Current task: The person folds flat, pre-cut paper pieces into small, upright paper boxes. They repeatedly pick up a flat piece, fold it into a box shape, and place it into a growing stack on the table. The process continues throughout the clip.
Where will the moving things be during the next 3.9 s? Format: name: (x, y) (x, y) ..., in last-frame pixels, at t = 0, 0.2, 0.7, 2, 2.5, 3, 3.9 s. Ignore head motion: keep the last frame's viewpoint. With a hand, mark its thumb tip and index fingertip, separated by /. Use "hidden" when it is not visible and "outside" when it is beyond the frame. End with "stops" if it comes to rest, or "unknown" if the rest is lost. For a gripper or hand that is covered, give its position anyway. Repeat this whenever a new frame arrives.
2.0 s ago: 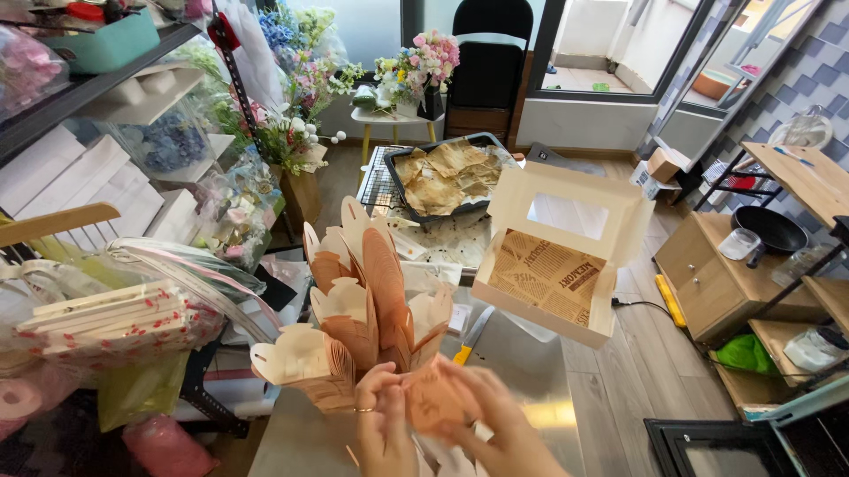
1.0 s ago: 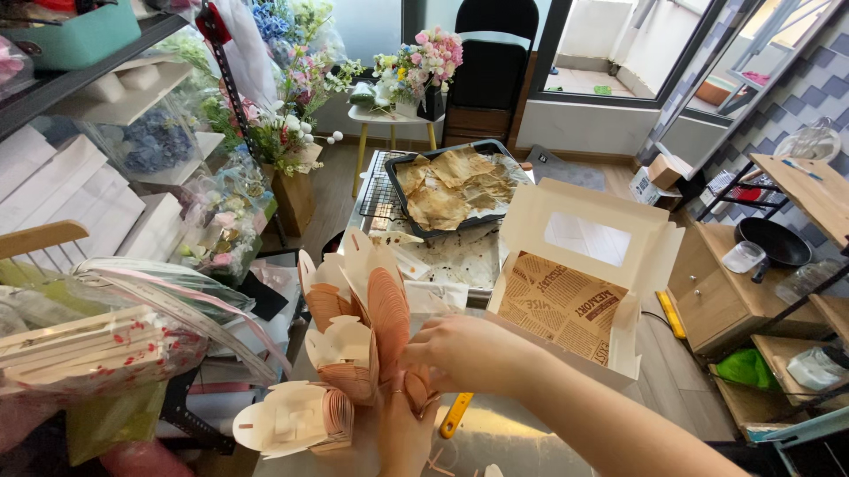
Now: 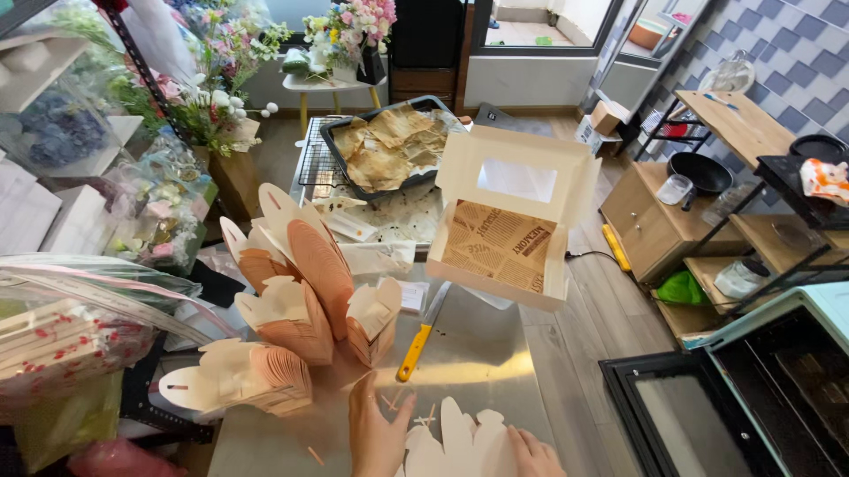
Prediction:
peach paper favor box: (459, 444) (463, 454) (458, 475) (395, 454) (413, 430) (411, 419) (434, 458)
left hand: (410, 399)/(374, 377) (441, 433)/(417, 399) (437, 418)/(444, 417) (423, 446)/(432, 414) (406, 432)/(417, 411) (422, 428)/(433, 416) (417, 427)/(425, 405)
right hand: (507, 464)/(513, 423) (493, 476)/(510, 434) (475, 455)/(482, 402) (449, 420)/(458, 413) (452, 452)/(463, 443) (450, 423)/(457, 397) (445, 416)/(454, 401)

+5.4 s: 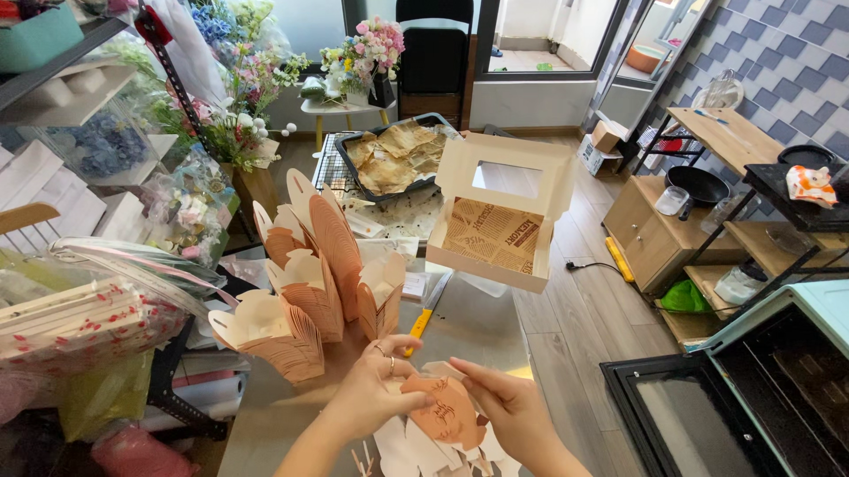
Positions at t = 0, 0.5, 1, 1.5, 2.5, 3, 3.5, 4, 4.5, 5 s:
peach paper favor box: (442, 404) (435, 391) (440, 395) (413, 396) (438, 416) (439, 414) (438, 410) (432, 392) (423, 388) (388, 276)
left hand: (426, 404)/(423, 391) (411, 362)/(420, 362) (422, 367)/(429, 368) (415, 365)/(413, 349) (423, 374)/(420, 366) (420, 370)/(422, 365) (422, 385)/(427, 381) (446, 405)/(422, 396) (438, 402)/(420, 396) (368, 357)/(364, 347)
right hand: (472, 385)/(456, 363) (476, 388)/(472, 378) (468, 381)/(473, 375) (463, 398)/(457, 356) (450, 383)/(468, 385) (451, 379)/(468, 381) (448, 374)/(457, 363) (441, 383)/(436, 371) (436, 381)/(429, 365) (407, 282)/(389, 260)

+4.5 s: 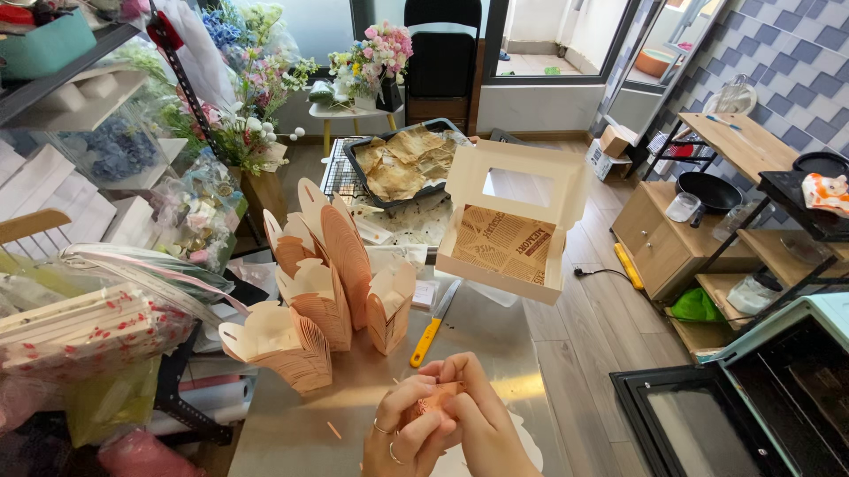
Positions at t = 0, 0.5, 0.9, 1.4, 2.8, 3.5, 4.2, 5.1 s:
peach paper favor box: (436, 403) (398, 285) (380, 312) (397, 294) stops
peach paper favor box: hidden (458, 409) (458, 409) (468, 432) (452, 416) (443, 400) (401, 391) (422, 369)
left hand: (454, 420)/(436, 415) (379, 369)/(375, 358) (399, 396)/(391, 387) (419, 462)/(420, 414) (434, 432)/(444, 410) (424, 401)/(430, 386) (426, 405)/(423, 388) (452, 410)/(454, 391)
right hand: (452, 398)/(444, 381) (422, 296)/(404, 273) (399, 321)/(353, 303) (489, 444)/(511, 387) (470, 414)/(509, 347) (470, 421)/(473, 390) (467, 385)/(468, 380) (463, 378)/(471, 371)

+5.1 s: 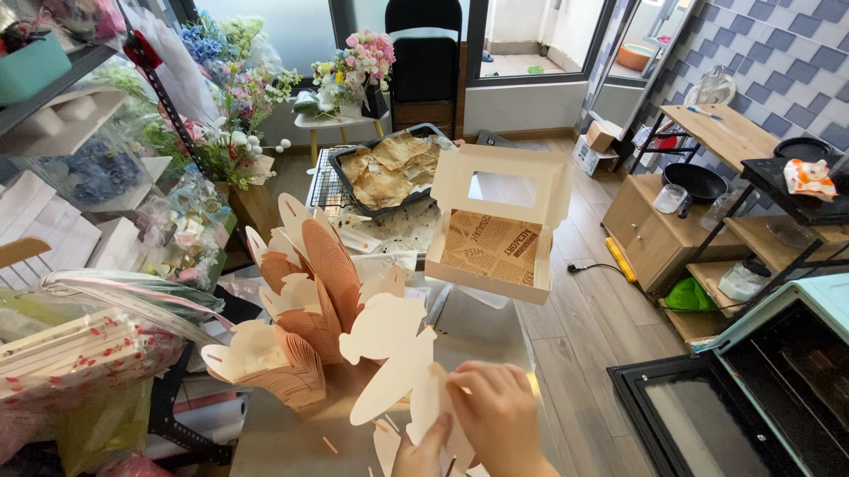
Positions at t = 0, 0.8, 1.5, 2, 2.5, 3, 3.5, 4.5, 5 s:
peach paper favor box: (409, 371) (429, 394) (449, 425) (453, 402) (459, 411) (451, 408) (441, 403) (435, 442) (437, 440)
left hand: (442, 411)/(445, 391) (403, 378)/(417, 364) (423, 389)/(429, 377) (342, 385)/(391, 350) (443, 427)/(435, 402) (422, 382)/(440, 386) (415, 377)/(435, 370) (430, 425)/(426, 404) (432, 421)/(418, 393)
right hand: (449, 378)/(456, 370) (448, 393)/(458, 375) (447, 368)/(439, 348) (495, 382)/(484, 385) (489, 389)/(481, 362) (505, 391)/(497, 376) (493, 405)/(489, 390) (446, 424)/(455, 403) (456, 426)/(480, 416)

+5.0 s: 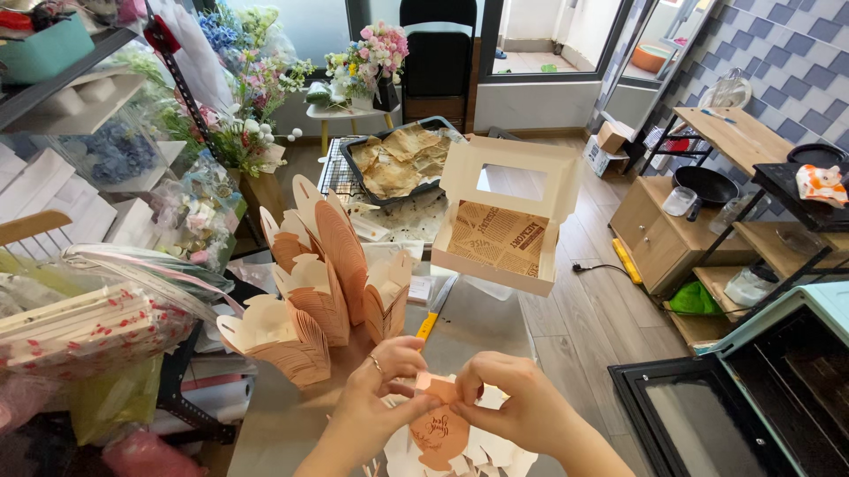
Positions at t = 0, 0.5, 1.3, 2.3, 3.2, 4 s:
peach paper favor box: (439, 420) (446, 420) (437, 404) (423, 344) (381, 291) (383, 285)
left hand: (435, 402)/(422, 375) (429, 388)/(437, 394) (457, 420)/(433, 403) (350, 372)/(362, 370) (371, 401)/(372, 402) (381, 410)/(383, 411)
right hand: (459, 407)/(482, 398) (457, 394)/(468, 378) (459, 402)/(437, 369) (424, 372)/(438, 314) (413, 288)/(421, 295) (412, 289)/(417, 299)

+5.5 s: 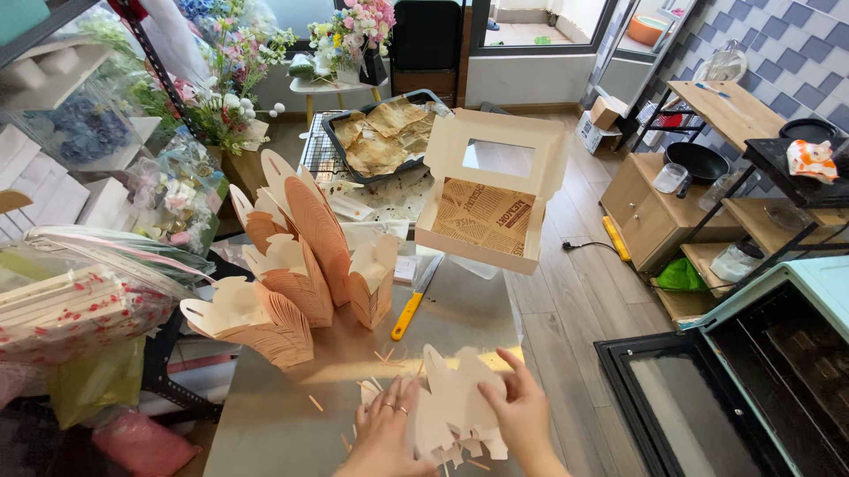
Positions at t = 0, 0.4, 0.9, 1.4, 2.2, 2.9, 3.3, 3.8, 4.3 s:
peach paper favor box: (454, 401) (434, 403) (421, 378) (413, 353) (381, 340) (416, 345) (395, 355) (418, 369) (429, 390)
left hand: (430, 472)/(410, 379) (431, 383)/(441, 385) (409, 364)/(421, 350) (408, 363)/(413, 353) (412, 375)/(417, 370) (443, 392)/(436, 372) (369, 358)/(400, 346) (415, 376)/(432, 372) (410, 372)/(422, 364)
right hand: (482, 387)/(498, 352) (453, 400)/(441, 380) (448, 382)/(458, 340) (437, 358)/(438, 346) (430, 375)/(433, 358) (435, 342)/(443, 312) (436, 359)/(443, 341) (438, 341)/(447, 325) (428, 343)/(427, 332)

